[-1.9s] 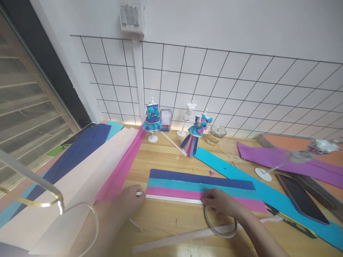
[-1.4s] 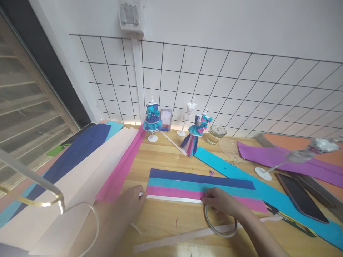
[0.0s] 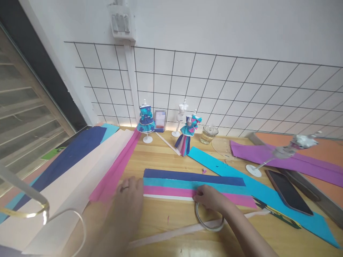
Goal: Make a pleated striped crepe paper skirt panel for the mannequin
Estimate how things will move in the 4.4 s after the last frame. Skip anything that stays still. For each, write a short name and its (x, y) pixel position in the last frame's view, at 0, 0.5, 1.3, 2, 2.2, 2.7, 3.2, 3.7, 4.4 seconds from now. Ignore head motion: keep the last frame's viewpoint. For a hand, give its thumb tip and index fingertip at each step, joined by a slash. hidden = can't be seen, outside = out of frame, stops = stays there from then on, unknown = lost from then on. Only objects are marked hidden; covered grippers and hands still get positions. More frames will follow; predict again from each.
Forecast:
double-sided tape roll: (210, 215) (210, 215) (224, 217) (246, 213) (248, 215) (246, 219) stops
white tape backing strip: (169, 197) (162, 196) (164, 196) (166, 196) (166, 196) (165, 196) (166, 196) (166, 196) (170, 197)
left hand: (142, 192)/(145, 192) (191, 195)/(194, 196) (191, 195)/(193, 188) (194, 196)/(196, 194) (195, 196)/(194, 196) (196, 197)/(193, 195) (196, 197)/(193, 195) (196, 196)/(194, 195) (221, 214)/(226, 205)
right hand: (197, 198)/(199, 201) (197, 198)/(200, 203) (211, 204)/(204, 195) (230, 198)/(230, 201) (233, 198)/(231, 200) (231, 199)/(230, 202) (229, 201)/(229, 203) (229, 202)/(228, 203) (228, 200)/(229, 200)

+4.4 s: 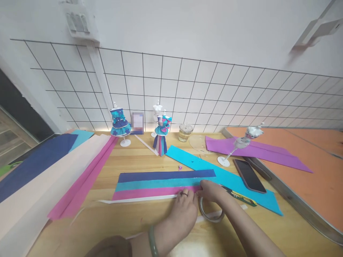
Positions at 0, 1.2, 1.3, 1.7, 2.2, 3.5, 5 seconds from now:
double-sided tape roll: (212, 208) (247, 203) (248, 203) (248, 205) hidden (248, 206) (248, 203)
white tape backing strip: (145, 199) (151, 199) stops
left hand: (191, 207)/(196, 198) (190, 205)/(196, 202) (191, 204)/(196, 202) (191, 201)/(198, 198) (208, 191)/(209, 189) (199, 196)/(202, 200) (202, 198)/(210, 196)
right hand: (199, 193)/(201, 192) (224, 190)/(221, 194) (222, 190)/(220, 194) (222, 190)/(223, 194) (225, 198)/(224, 200) (223, 191)/(224, 194) (224, 191)/(228, 193)

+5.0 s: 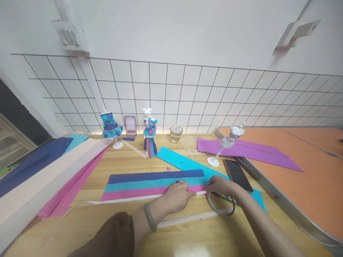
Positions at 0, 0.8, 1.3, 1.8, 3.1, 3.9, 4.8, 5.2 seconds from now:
double-sided tape roll: (221, 201) (224, 200) (224, 200) (226, 202) (215, 202) (206, 205) stops
white tape backing strip: (137, 198) (138, 198) (138, 198) (138, 199) (130, 201) (126, 201) stops
left hand: (185, 198)/(195, 196) (189, 197)/(198, 195) (188, 197)/(197, 195) (188, 199)/(195, 196) (86, 205)/(92, 207) (85, 206)/(93, 195) (95, 202)/(99, 192) (93, 198)/(98, 191)
right hand: (209, 191)/(212, 193) (211, 192)/(218, 194) (213, 192)/(217, 192) (215, 195)/(220, 195) (208, 189)/(208, 188) (91, 235)/(90, 215) (111, 230)/(116, 204) (167, 216)/(171, 198)

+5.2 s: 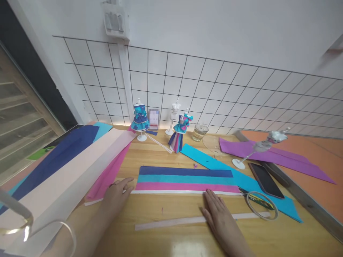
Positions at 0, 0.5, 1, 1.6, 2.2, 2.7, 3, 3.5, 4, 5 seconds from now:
striped crepe paper panel: (186, 180) (186, 180) (186, 179) (185, 177) (179, 184) stops
double-sided tape roll: (262, 206) (262, 206) (262, 206) (262, 206) (262, 206) (262, 206) (262, 206) (253, 201) (261, 198) (265, 210)
black and yellow snips: (257, 199) (257, 199) (257, 199) (257, 199) (257, 199) (257, 199) (257, 199) (257, 199) (257, 199) (245, 196)
white tape backing strip: (169, 192) (169, 192) (169, 190) (168, 184) (161, 192) (161, 197) (173, 196) stops
left hand: (132, 185)/(133, 179) (132, 184)/(132, 178) (130, 185)/(129, 180) (134, 170)/(132, 165) (121, 180)/(120, 174) unknown
right hand: (202, 210)/(204, 194) (224, 204)/(228, 193) (225, 205)/(220, 195) (214, 193)/(213, 188) (218, 202)/(216, 193) (217, 199)/(211, 190) (202, 196)/(202, 182) (243, 202)/(241, 201) (257, 210)/(254, 210) (242, 193)/(239, 196)

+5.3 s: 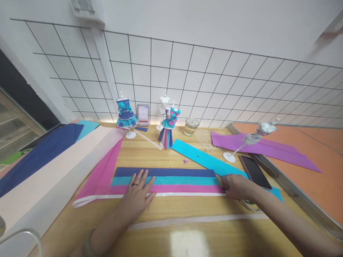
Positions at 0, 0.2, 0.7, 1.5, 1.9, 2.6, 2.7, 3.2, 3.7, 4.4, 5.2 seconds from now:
black and yellow snips: (236, 193) (236, 193) (239, 196) (236, 198) (238, 196) (236, 178) stops
right hand: (231, 190)/(227, 191) (230, 191)/(228, 193) (234, 190)/(232, 190) (229, 190)/(231, 188) (232, 188)/(236, 188) (234, 167)/(233, 168) (233, 172)/(230, 171) (214, 213)/(213, 192) (183, 214)/(184, 191) (186, 210)/(188, 188) (209, 211)/(215, 191)

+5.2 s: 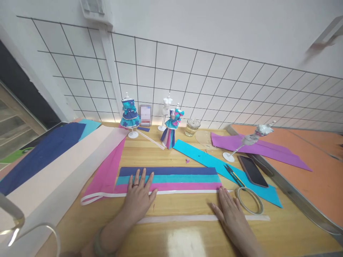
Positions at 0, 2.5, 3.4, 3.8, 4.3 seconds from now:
white tape backing strip: (163, 192) (156, 195) (124, 212) (122, 226) (168, 215)
left hand: (154, 189)/(153, 173) (105, 207)/(103, 220) (114, 197)/(121, 202) (107, 196)/(102, 210) (109, 194)/(107, 205)
right hand: (211, 208)/(216, 189) (120, 207)/(116, 209) (117, 200)/(113, 209) (119, 199)/(118, 210) (159, 193)/(159, 201)

